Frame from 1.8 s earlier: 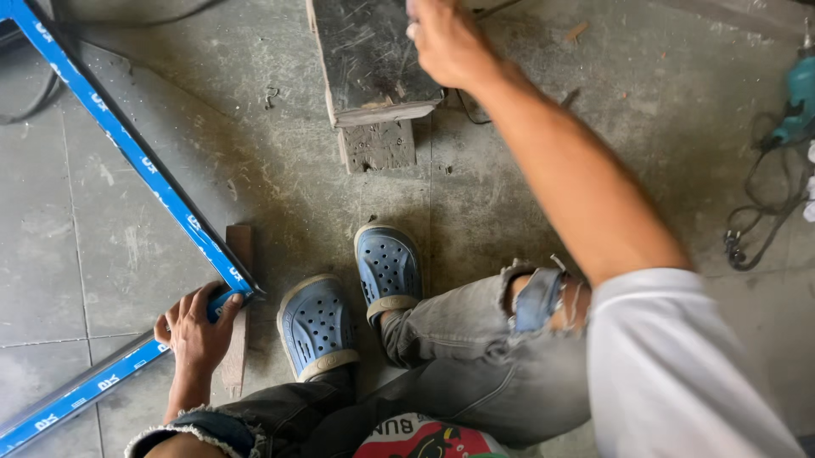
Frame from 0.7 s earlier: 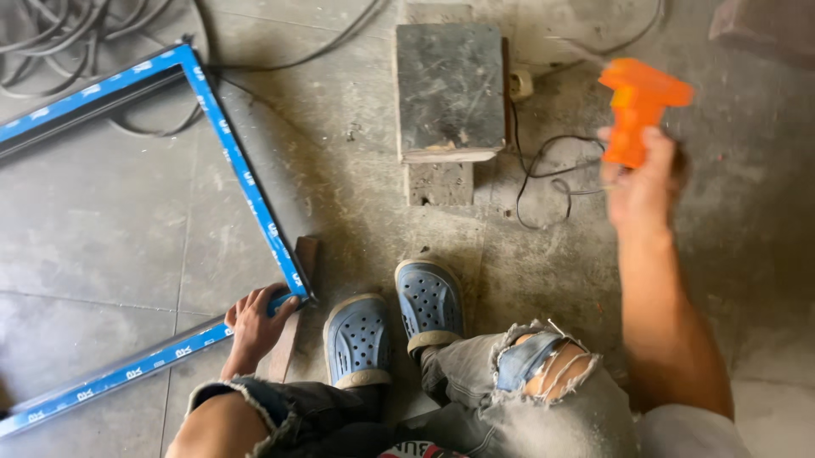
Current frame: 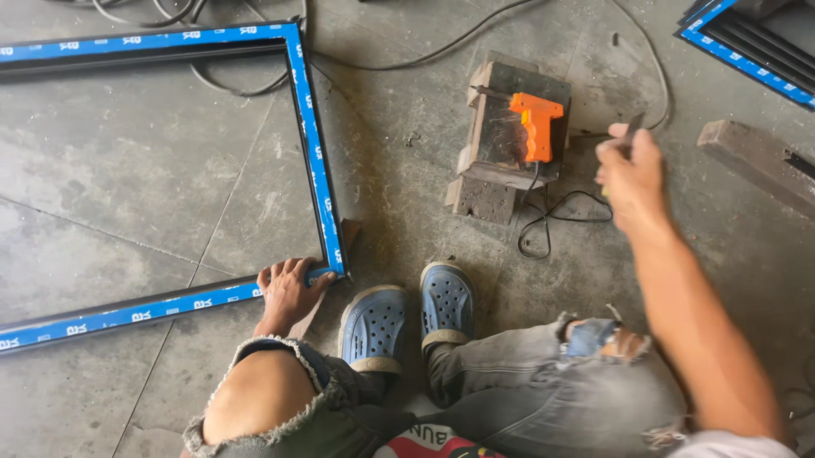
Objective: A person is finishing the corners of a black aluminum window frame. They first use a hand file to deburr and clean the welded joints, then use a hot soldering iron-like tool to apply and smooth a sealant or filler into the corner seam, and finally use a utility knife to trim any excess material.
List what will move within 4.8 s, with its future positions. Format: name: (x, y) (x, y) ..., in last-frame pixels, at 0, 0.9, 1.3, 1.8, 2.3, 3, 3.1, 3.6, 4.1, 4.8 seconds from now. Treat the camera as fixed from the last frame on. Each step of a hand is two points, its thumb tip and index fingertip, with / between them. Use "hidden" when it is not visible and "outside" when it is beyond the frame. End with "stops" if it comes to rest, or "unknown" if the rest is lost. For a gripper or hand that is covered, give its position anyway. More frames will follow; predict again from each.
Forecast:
black aluminum window frame with blue tape: (159, 178) (148, 255) (149, 255) (149, 256) (147, 253) (148, 248) (148, 249) (149, 248) (141, 251) (140, 254)
knife blade with yellow handle: (624, 150) (368, 292) (357, 292) (342, 307) stops
left hand: (334, 281)/(315, 267) (339, 295)/(317, 265) (336, 298)/(315, 264) (337, 293)/(315, 264) (335, 295)/(315, 266) (333, 296)/(315, 266) (334, 296)/(314, 266) (324, 305)/(314, 268) stops
right hand: (607, 159)/(616, 143) (366, 298)/(366, 292) (356, 295)/(348, 297) (341, 304)/(335, 310) (340, 305)/(334, 310) (338, 303)/(332, 309) (338, 303)/(331, 307) (333, 298)/(326, 303) (338, 293)/(336, 299) (338, 303)/(334, 308)

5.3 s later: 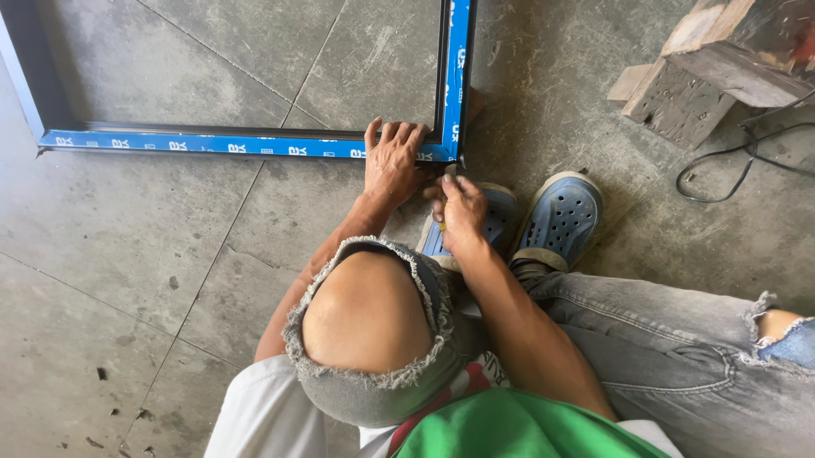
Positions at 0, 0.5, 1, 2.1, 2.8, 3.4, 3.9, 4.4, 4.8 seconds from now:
black aluminum window frame with blue tape: (244, 69) (244, 64) (252, 62) (243, 78) (262, 87) (252, 63) outside (383, 38) outside
knife blade with yellow handle: (447, 191) (441, 211) (444, 186) (468, 122) (490, 115) (497, 110) outside outside outside
left hand: (431, 183)/(428, 139) (422, 169)/(412, 134) (413, 158)/(395, 139) (426, 167)/(429, 175) (215, 227)/(226, 228) (417, 173)/(412, 190) (562, 125)/(492, 114) outside/(714, 161) outside/(743, 128)
right hand: (447, 181)/(440, 187) (446, 192)/(449, 195) (438, 168)/(440, 176) (446, 141)/(466, 137) (460, 141)/(473, 134) (463, 117)/(482, 121) (797, 71)/(785, 32) outside outside

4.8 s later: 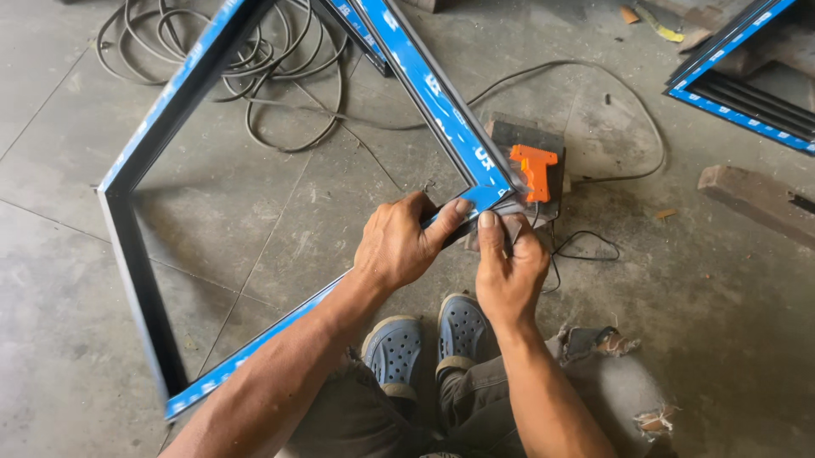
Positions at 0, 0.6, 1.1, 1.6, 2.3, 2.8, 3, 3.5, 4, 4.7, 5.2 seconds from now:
black aluminum window frame with blue tape: (293, 184) (278, 192) (271, 194) (274, 197) (272, 200) (272, 203) (277, 203) (275, 197) stops
knife blade with yellow handle: (512, 226) (553, 218) (531, 257) (517, 236) (513, 236) (526, 231) (520, 233) (513, 235) (518, 233) (522, 227) (589, 263)
left hand: (471, 212)/(437, 233) (504, 228)/(464, 199) (498, 224)/(467, 203) (492, 221)/(470, 201) (481, 208)/(470, 206) (482, 207)/(470, 202) (493, 218)/(472, 203) (499, 238)/(468, 200) (501, 234)/(470, 197) (503, 236)/(473, 194) (468, 208)/(473, 201)
right hand: (489, 221)/(477, 248) (518, 214)/(507, 221) (530, 271)/(510, 267) (518, 251)/(502, 262) (515, 250)/(496, 254) (528, 241)/(510, 255) (521, 246)/(505, 260) (517, 251)/(498, 265) (522, 251)/(500, 262) (525, 247)/(502, 252) (581, 235)/(561, 236)

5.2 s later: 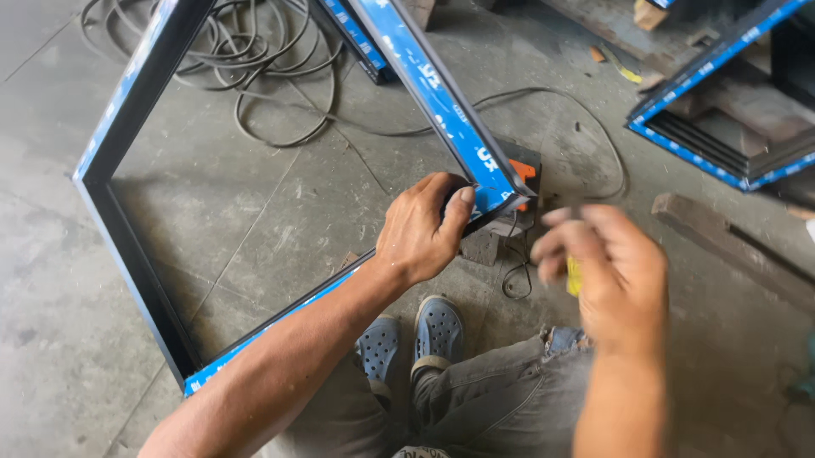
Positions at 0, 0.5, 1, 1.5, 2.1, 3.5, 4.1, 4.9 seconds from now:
black aluminum window frame with blue tape: (283, 176) (292, 176) (289, 175) (293, 174) (264, 224) (210, 155) (236, 154) (247, 153)
knife blade with yellow handle: (573, 254) (529, 218) (535, 212) hidden hidden (592, 198) (534, 210) (544, 191)
left hand: (467, 201)/(468, 198) (465, 195)/(471, 196) (461, 192)/(473, 194) (480, 218)/(464, 190) (433, 271)/(432, 246) (445, 246)/(472, 174) (458, 239)/(476, 165) (464, 235)/(424, 242)
right hand: (568, 228)/(549, 230) (497, 213)/(498, 231) (510, 215)/(504, 226) (524, 197)/(509, 213) (456, 231)/(460, 172) (583, 200)/(584, 173) (519, 215)/(512, 207) (516, 193)/(510, 200)

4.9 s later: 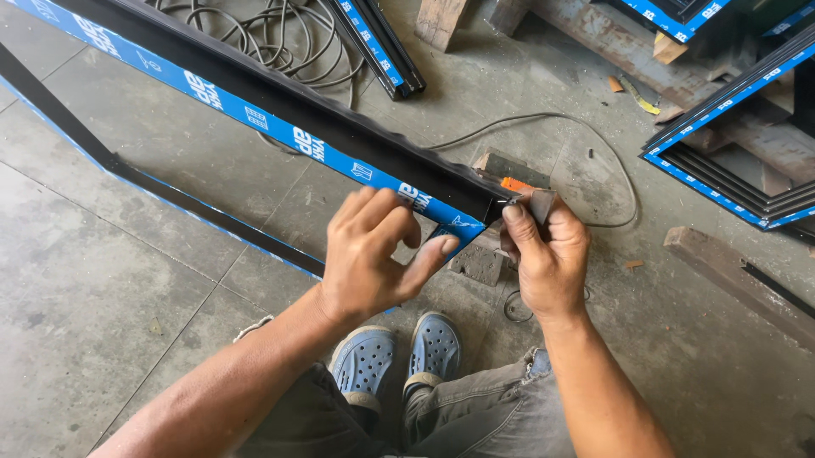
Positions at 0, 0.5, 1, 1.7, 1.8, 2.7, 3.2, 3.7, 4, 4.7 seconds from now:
knife blade with yellow handle: (540, 211) (537, 219) (514, 215) (515, 214) (518, 209) (529, 215) (551, 206) (561, 207) (545, 217) (563, 157)
left hand: (454, 248)/(415, 253) (493, 238)/(484, 228) (497, 225)/(489, 221) (478, 203)/(465, 241) (480, 202)/(466, 243) (474, 208)/(467, 240) (464, 210)/(455, 244) (474, 220)/(454, 254) (468, 222)/(447, 253) (478, 245)/(483, 213)
right hand: (511, 212)/(506, 218) (547, 219)/(527, 194) (518, 221)/(506, 229) (521, 224)/(511, 229) (521, 219)/(517, 235) (509, 205)/(510, 223) (517, 197)/(511, 210) (519, 200)/(509, 205) (515, 203)/(509, 217) (548, 185)/(542, 125)

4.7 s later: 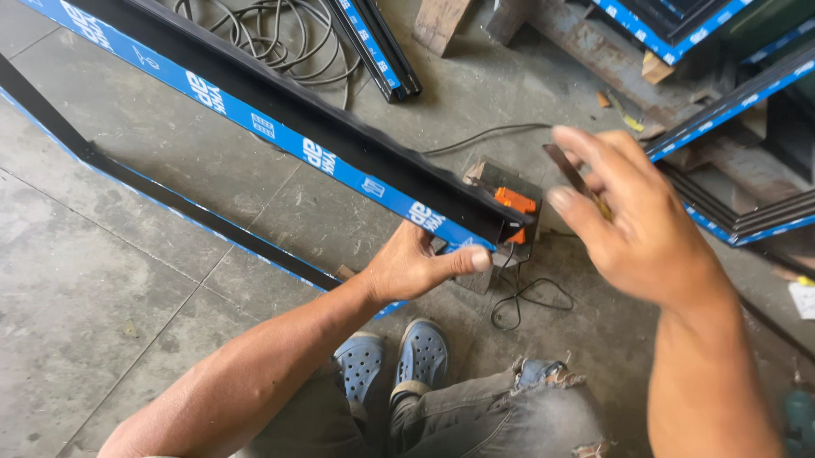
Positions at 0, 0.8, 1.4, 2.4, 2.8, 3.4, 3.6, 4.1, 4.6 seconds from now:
black aluminum window frame with blue tape: (255, 153) (236, 187) (246, 195) (247, 197) (256, 194) (266, 188) (267, 192) (261, 188) (258, 194)
knife blade with yellow handle: (576, 178) (598, 268) (610, 236) (597, 236) (571, 214) (554, 245) (542, 245) (564, 246) (570, 231)
left hand: (488, 262)/(491, 229) (469, 289)/(524, 220) (473, 286)/(515, 219) (478, 287)/(509, 220) (491, 282)/(518, 195) (507, 273)/(516, 221) (508, 274)/(517, 223) (503, 277)/(509, 228) (507, 278)/(512, 234)
right hand: (561, 204)/(556, 144) (598, 280)/(618, 228) (570, 228)/(606, 223) (552, 229)/(583, 230) (539, 217)/(551, 214) (515, 232)/(521, 245) (515, 230)/(527, 248) (532, 229)/(533, 242) (526, 213)/(525, 223)

